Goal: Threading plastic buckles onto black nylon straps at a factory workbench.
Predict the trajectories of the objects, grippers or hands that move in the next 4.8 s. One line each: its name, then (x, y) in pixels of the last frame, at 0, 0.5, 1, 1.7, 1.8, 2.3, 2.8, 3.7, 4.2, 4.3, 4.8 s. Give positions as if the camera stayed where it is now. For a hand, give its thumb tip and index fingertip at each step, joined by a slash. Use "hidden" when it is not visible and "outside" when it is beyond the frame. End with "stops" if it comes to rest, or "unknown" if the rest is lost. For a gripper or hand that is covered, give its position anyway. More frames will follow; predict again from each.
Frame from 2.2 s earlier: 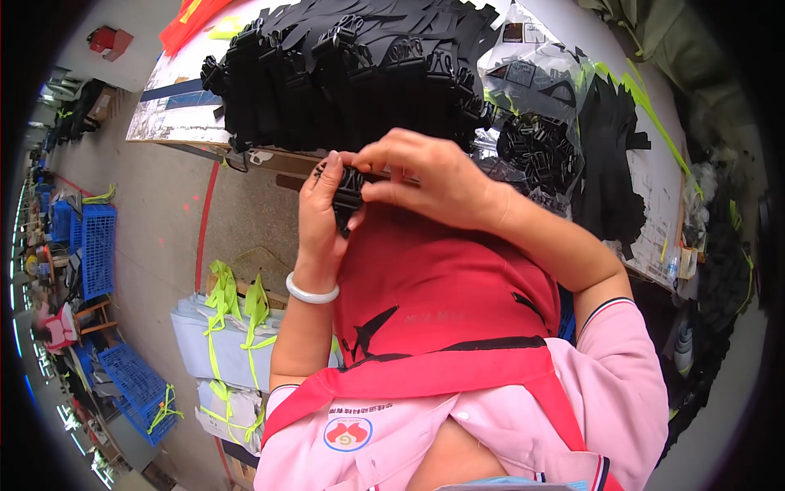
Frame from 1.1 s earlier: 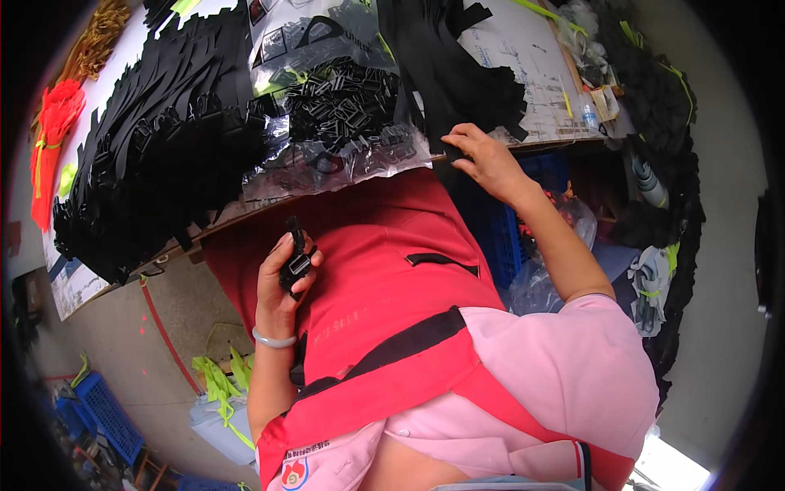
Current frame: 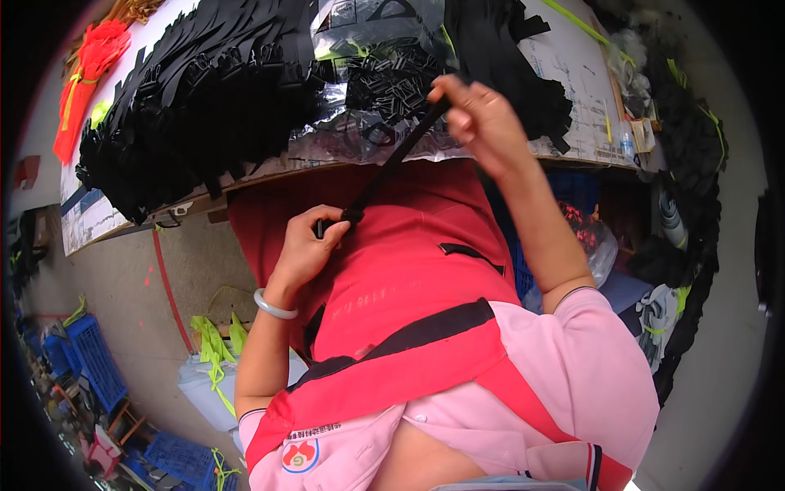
handful of black plastic buckles: (321, 228) (285, 208) (306, 216) (277, 223) (278, 220) (280, 227) (189, 236) (266, 217) (309, 250) (325, 255) (339, 243)
black nylon strap: (395, 160) (345, 218) (322, 166) (391, 227) (369, 219) (341, 220) (235, 61) hidden hidden hidden hidden
black plastic buckle: (352, 215) (309, 172) (324, 182) (295, 193) (297, 189) (297, 188) (210, 183) hidden hidden hidden hidden
black plastic buckle: hidden hidden hidden hidden hidden hidden hidden hidden (333, 214) (348, 231) (354, 217)
left hand: (345, 225)/(347, 221) (306, 188)/(310, 183) (318, 191)/(311, 178) (291, 200)/(297, 200) (294, 198)/(301, 199) (297, 204)/(295, 196) (210, 202)/(215, 189) (229, 168)/(272, 162) (309, 209)/(331, 214) (338, 229)/(348, 232) (350, 217)/(355, 217)
right hand: (455, 83)/(437, 91) (341, 192)/(343, 201) (333, 169)/(328, 172) (329, 135)/(330, 144) (331, 179)/(335, 187) (314, 181)/(318, 182) unknown

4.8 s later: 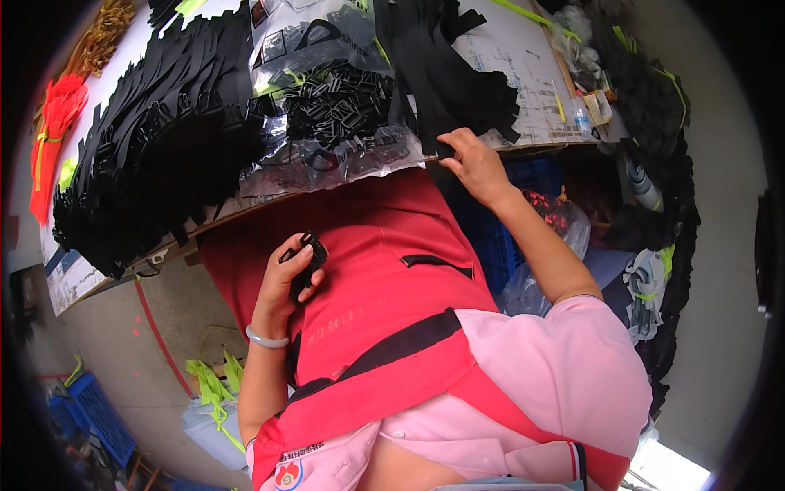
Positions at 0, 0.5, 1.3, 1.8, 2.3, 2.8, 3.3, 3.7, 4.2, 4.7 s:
handful of black plastic buckles: (303, 273) (318, 264) (271, 267) (249, 253) (266, 262) (252, 257) (272, 269) (240, 265) (244, 268) (250, 272)
black nylon strap: hidden (423, 110) (350, 162) (309, 249) (287, 232) (302, 252) (276, 226) (346, 211) (323, 259) (314, 269)
black plastic buckle: (313, 245) (330, 228) (296, 251) (261, 210) (275, 229) (259, 215) (268, 240) (248, 234) (255, 232) (263, 236)
left hand: (308, 246)/(314, 245) (328, 231)/(332, 236) (294, 257)/(293, 256) (264, 227)/(266, 219) (274, 238)/(268, 228) (264, 234)/(261, 227) (258, 235)/(270, 232) (245, 238)/(255, 242) (254, 240)/(256, 240) (260, 247)/(259, 240)
right hand: (446, 158)/(445, 141) (432, 145)/(428, 143) (414, 77)/(397, 83) (295, 224)/(296, 231) (284, 214)/(282, 194) (292, 230)/(292, 236) (284, 228)/(279, 221) (333, 113)/(310, 113) (298, 245)/(309, 252) (273, 225)/(281, 232)

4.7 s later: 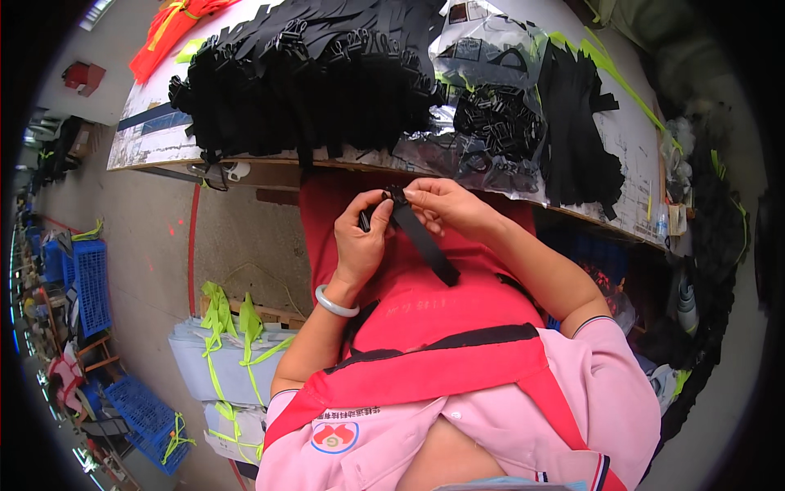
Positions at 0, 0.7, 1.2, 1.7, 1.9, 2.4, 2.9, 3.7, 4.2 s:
handful of black plastic buckles: (365, 220) (286, 107) (336, 137) (320, 123) (342, 162) (385, 212) (399, 252) (431, 231) (424, 237)
black nylon strap: (427, 245) (404, 53) (397, 83) hidden hidden hidden hidden hidden hidden
black plastic buckle: (395, 195) (322, 64) (384, 107) hidden hidden hidden hidden hidden hidden
black nylon strap: hidden hidden hidden hidden hidden hidden hidden (551, 146) (505, 156)
black plastic buckle: hidden hidden hidden hidden hidden (389, 187) (424, 227) (457, 201) (455, 244)
left hand: (388, 203)/(389, 196) (315, 76)/(323, 70) (376, 115)/(379, 112) (352, 97)/(345, 76) (377, 148)/(359, 112) (417, 203)/(415, 169) (408, 223)/(421, 241) (452, 201)/(463, 209) (445, 245)/(446, 240)
right hand: (410, 190)/(412, 200) outside (418, 44)/(404, 36) outside (383, 46)/(376, 40) (407, 180)/(400, 176) (440, 219)/(431, 215) (542, 202)/(542, 192) (483, 196)/(468, 202)

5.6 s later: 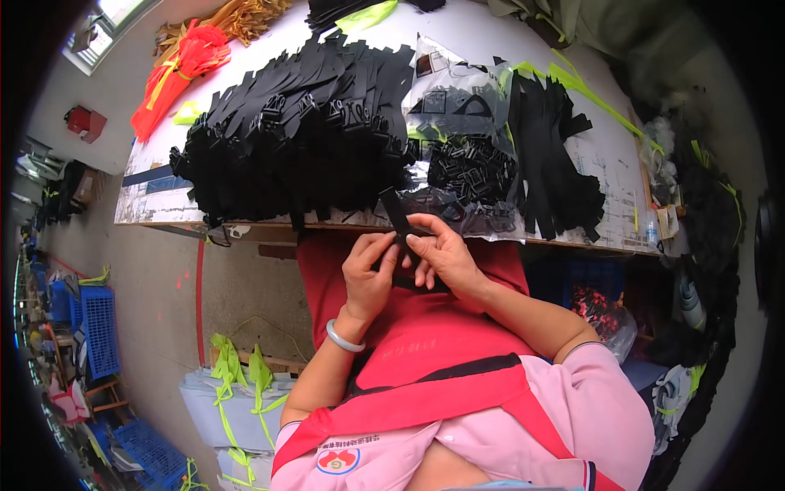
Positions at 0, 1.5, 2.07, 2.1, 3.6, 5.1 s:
handful of black plastic buckles: (377, 263) (354, 275) hidden hidden (383, 284) hidden
black nylon strap: (397, 218) (409, 289) (328, 74) (329, 80) hidden hidden
black plastic buckle: (400, 239) (384, 248) (310, 112) (320, 111) hidden hidden
black nylon strap: hidden hidden hidden hidden (542, 181) (408, 275)
black plastic buckle: hidden hidden hidden hidden (393, 255) (378, 221)
left hand: (395, 248)/(394, 235) (377, 260)/(379, 251) (303, 129)/(305, 117) (306, 129)/(306, 116) (384, 254)/(398, 258) (377, 243)/(382, 235)
right hand: (414, 237)/(406, 229) (391, 238)/(396, 251) (354, 17)/(359, 4) (352, 49)/(353, 35) (547, 231)/(548, 216) (412, 254)/(409, 263)

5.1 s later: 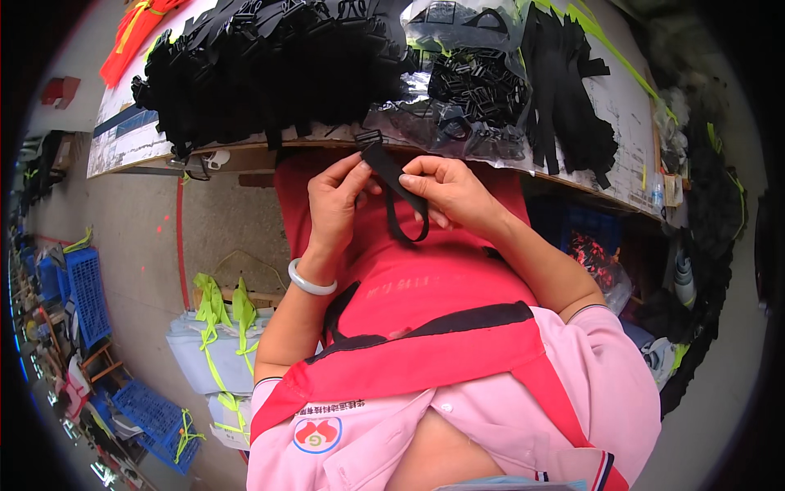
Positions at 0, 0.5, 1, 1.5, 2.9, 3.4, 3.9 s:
handful of black plastic buckles: hidden (356, 192) (344, 191) (332, 191) hidden (333, 178) hidden
black nylon strap: (402, 203) (398, 171) (505, 186) (418, 217) hidden hidden hidden
black plastic buckle: (369, 140) (386, 165) (353, 150) (358, 159) hidden hidden hidden
black plastic buckle: hidden hidden hidden hidden hidden (365, 150) (394, 164)
left hand: (367, 165)/(373, 156) (380, 173)/(380, 161) (350, 160)/(352, 160) (352, 169)/(356, 164) (273, 101)/(273, 78) (330, 142)/(362, 143) (401, 170)/(412, 164)
right hand: (408, 179)/(403, 188) (405, 155)/(393, 158) (588, 119)/(569, 100) (398, 188)/(402, 200) (351, 48)/(341, 39) (374, 156)/(369, 161) (419, 178)/(411, 185)

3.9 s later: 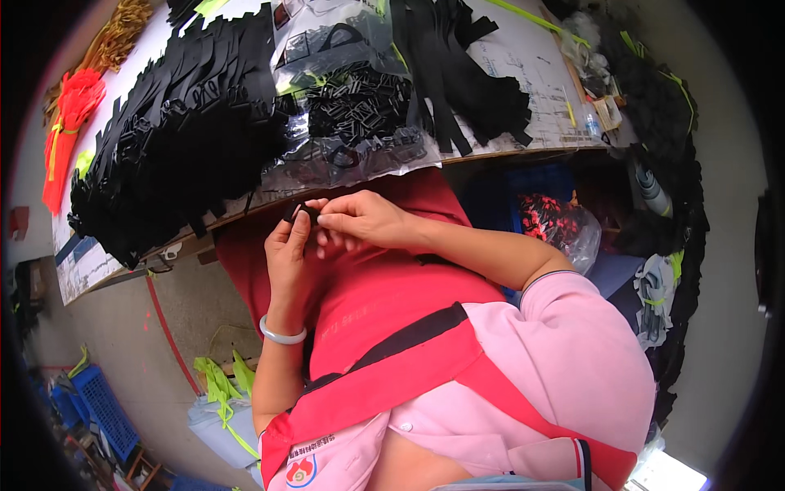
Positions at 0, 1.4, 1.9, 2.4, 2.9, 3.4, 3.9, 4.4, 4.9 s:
black nylon strap: hidden (388, 136) (338, 237) (327, 237) (314, 204) (351, 250) (328, 251) (145, 152) hidden
black plastic buckle: (300, 214) (311, 240) (289, 195) (292, 197) (297, 216) (287, 213) (288, 214) (153, 275) hidden
left hand: (308, 217)/(318, 205) (311, 251)/(306, 243) (293, 212)/(302, 200) (295, 214)/(292, 199) (287, 213)/(296, 212) (281, 216)/(285, 214) (285, 230)/(283, 220) (146, 283)/(148, 267) (165, 245)/(164, 212)
right hand: (327, 217)/(324, 225) (440, 62)/(425, 71) (327, 217)/(328, 223) (319, 213)/(315, 218) (319, 207)/(318, 204) (314, 224)/(321, 232) (296, 207)/(298, 210) outside (210, 250)/(196, 245)

